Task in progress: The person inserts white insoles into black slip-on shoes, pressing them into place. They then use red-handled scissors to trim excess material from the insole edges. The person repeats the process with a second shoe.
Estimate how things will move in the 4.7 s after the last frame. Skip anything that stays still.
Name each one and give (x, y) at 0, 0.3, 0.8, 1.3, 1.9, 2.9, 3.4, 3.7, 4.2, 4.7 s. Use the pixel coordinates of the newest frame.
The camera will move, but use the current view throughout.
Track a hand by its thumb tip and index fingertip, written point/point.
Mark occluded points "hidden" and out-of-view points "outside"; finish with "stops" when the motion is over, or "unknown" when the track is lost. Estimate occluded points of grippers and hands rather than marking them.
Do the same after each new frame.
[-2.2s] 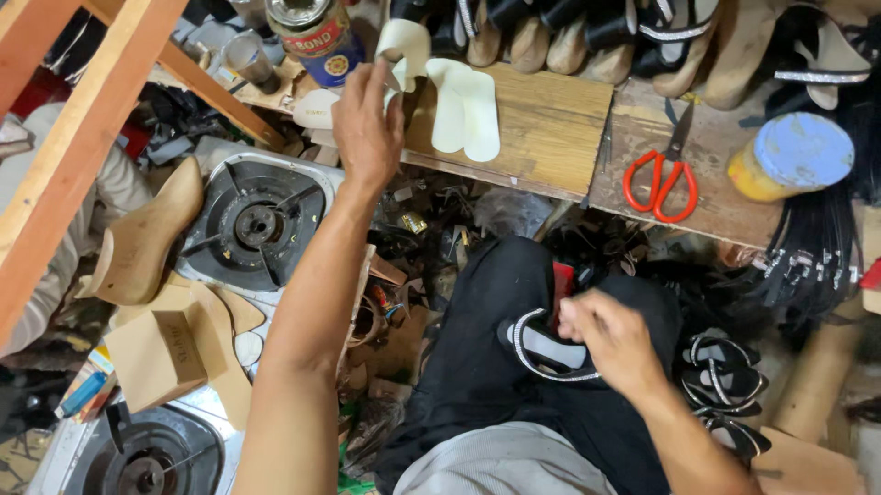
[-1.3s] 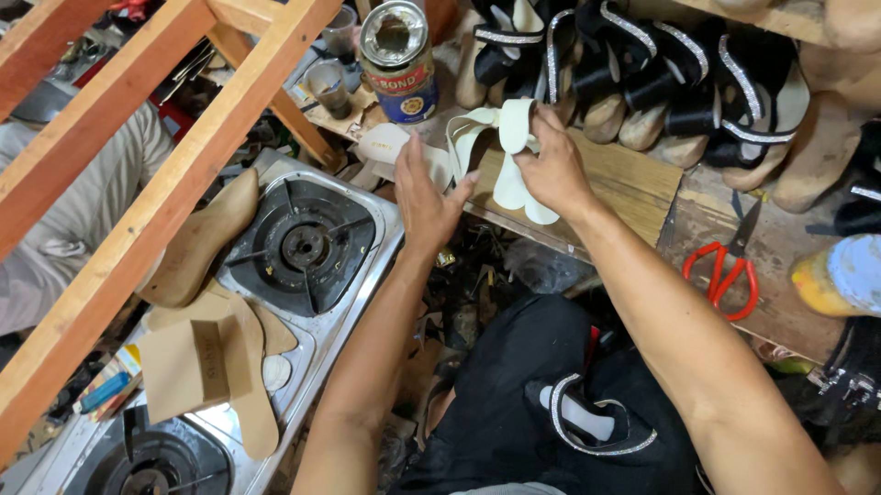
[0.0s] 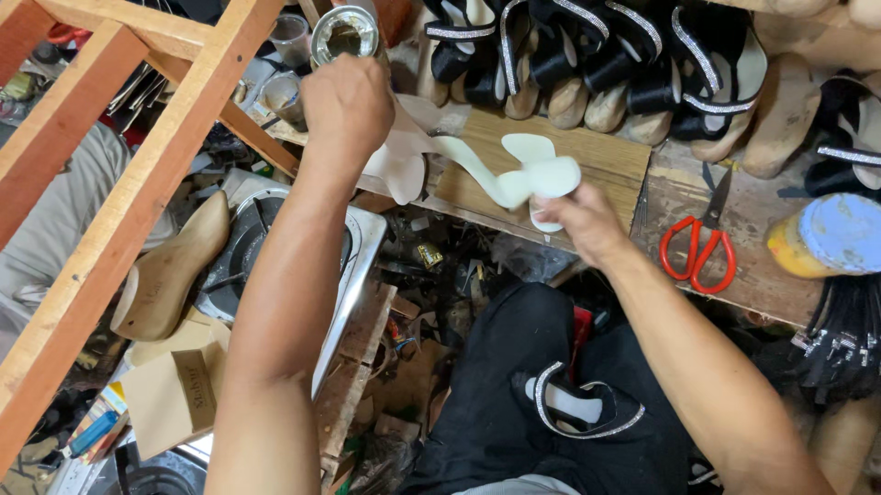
black slip-on shoe with rhinestone strap: (575, 403) (575, 403) (575, 403) (575, 403) (575, 403) (575, 403) (589, 410) (603, 395) (599, 438) (599, 448)
white insole with gold logo: (542, 180) (590, 165) (563, 175) (539, 211) (580, 235) (557, 346) (655, 417) (655, 445) (664, 466) (612, 457)
flat white insole: (475, 166) (503, 193) (485, 182) (464, 192) (481, 168) (527, 237) stops
stack of curled white insoles: (410, 121) (431, 103) (410, 134) (397, 170) stops
left hand: (371, 83)/(370, 91) (389, 67)/(385, 72) (391, 150)/(399, 130) (476, 226)/(467, 200) (488, 178)/(486, 159) (542, 327)/(552, 322) (548, 417)/(544, 359) (570, 399)/(574, 344) (566, 402)/(579, 363) (560, 393)/(581, 379)
right hand: (539, 198)/(535, 173) (567, 179)/(567, 165) (542, 199)/(541, 178) (522, 230)/(519, 213) (579, 259)/(580, 218) (573, 386)/(586, 364) (656, 424)/(657, 405) (663, 447)/(664, 419) (654, 484)/(667, 452) outside/(619, 489)

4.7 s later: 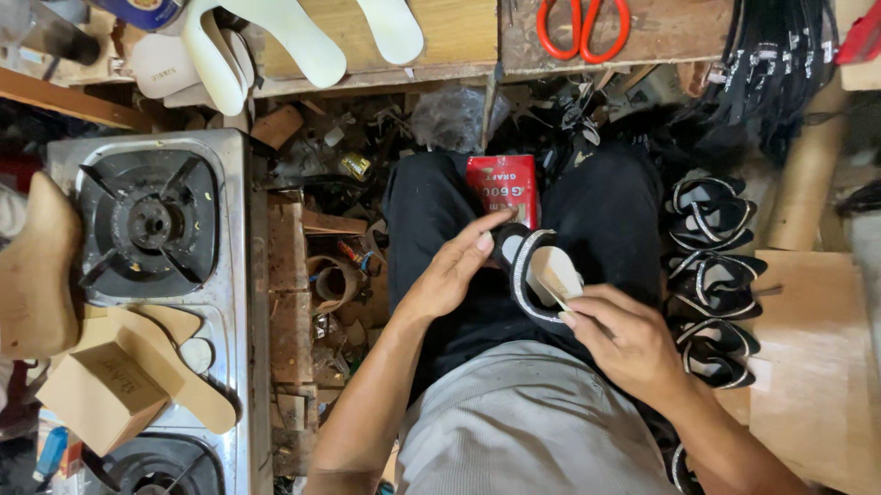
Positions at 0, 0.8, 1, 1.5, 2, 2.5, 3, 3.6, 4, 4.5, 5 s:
black slip-on shoe with rhinestone strap: (534, 275) (537, 280) (538, 281) (537, 284) (533, 288) (535, 288) (533, 294) (505, 300) stops
white insole with gold logo: (559, 279) (538, 266) (537, 267) (534, 270) (531, 275) (530, 277) (527, 281) (509, 295) (512, 303) stops
left hand: (489, 240)/(511, 218) (499, 251)/(525, 231) (500, 252)/(526, 232) (501, 256)/(527, 235) (512, 272)/(524, 239) (510, 270)/(524, 239) (506, 267)/(518, 247) (474, 268)/(489, 255) (478, 277)/(490, 262) (483, 281)/(490, 270) (494, 287)/(497, 286)
right hand: (570, 318)/(572, 305) (552, 306)/(547, 284) (552, 307)/(548, 287) (553, 312)/(548, 293) (549, 317)/(542, 299) (550, 318)/(541, 299) (545, 320)/(538, 304) (543, 316)/(535, 299) stops

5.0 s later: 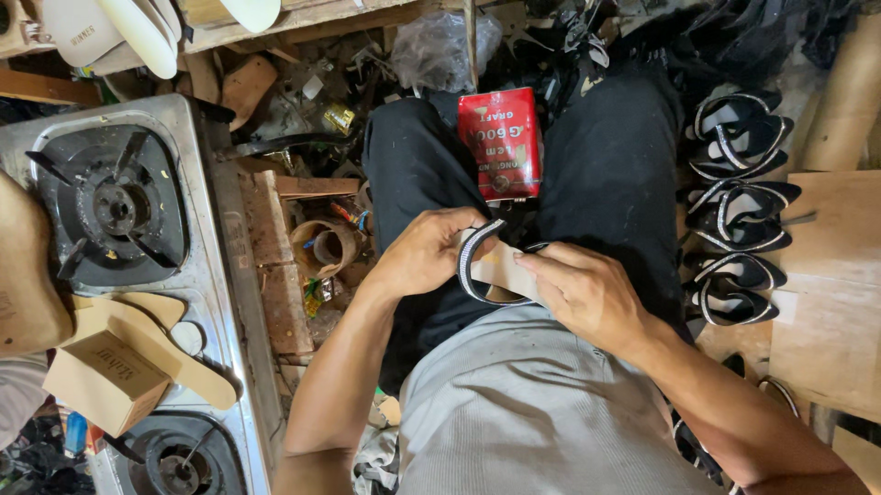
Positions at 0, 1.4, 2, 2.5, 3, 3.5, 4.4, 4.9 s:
black slip-on shoe with rhinestone strap: (493, 267) (482, 142) (481, 152) (502, 162) (497, 196) (503, 209) (508, 232) (511, 231)
white insole with gold logo: (504, 268) (468, 162) (486, 182) (506, 196) (507, 222) (516, 242) (517, 274) (519, 273)
left hand: (484, 246)/(486, 244) (465, 204)/(474, 196) (503, 229)/(497, 202) (516, 257)/(506, 213) (508, 240)/(499, 204) (508, 256)/(491, 215) (506, 247)/(491, 230) (505, 246)/(495, 218)
right hand: (538, 276)/(523, 257) (565, 227)/(571, 191) (525, 237)/(529, 222) (531, 225)/(537, 210) (542, 235)/(540, 232) (523, 249)/(534, 208) (520, 241)/(532, 222) (529, 232)/(541, 224)

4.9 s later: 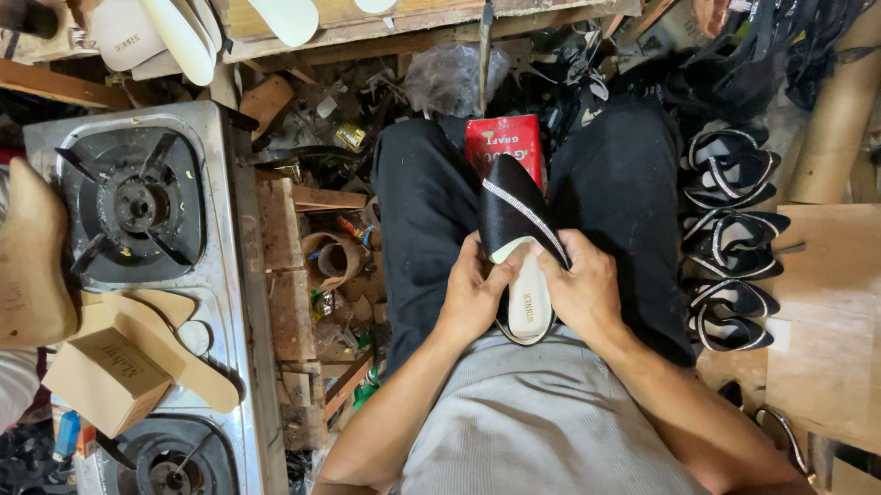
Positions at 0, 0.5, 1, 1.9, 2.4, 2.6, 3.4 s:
left hand: (513, 259)/(503, 233) (513, 249)/(501, 230) (508, 245)/(498, 229) (500, 246)/(490, 228) (513, 253)/(506, 230) (500, 235)/(485, 215) (504, 226)/(498, 199)
right hand: (536, 246)/(548, 239) (534, 246)/(545, 232) (539, 236)/(551, 238) (554, 288)/(539, 271) (541, 280)/(533, 282) (540, 283)/(528, 287) (545, 286)/(536, 287)

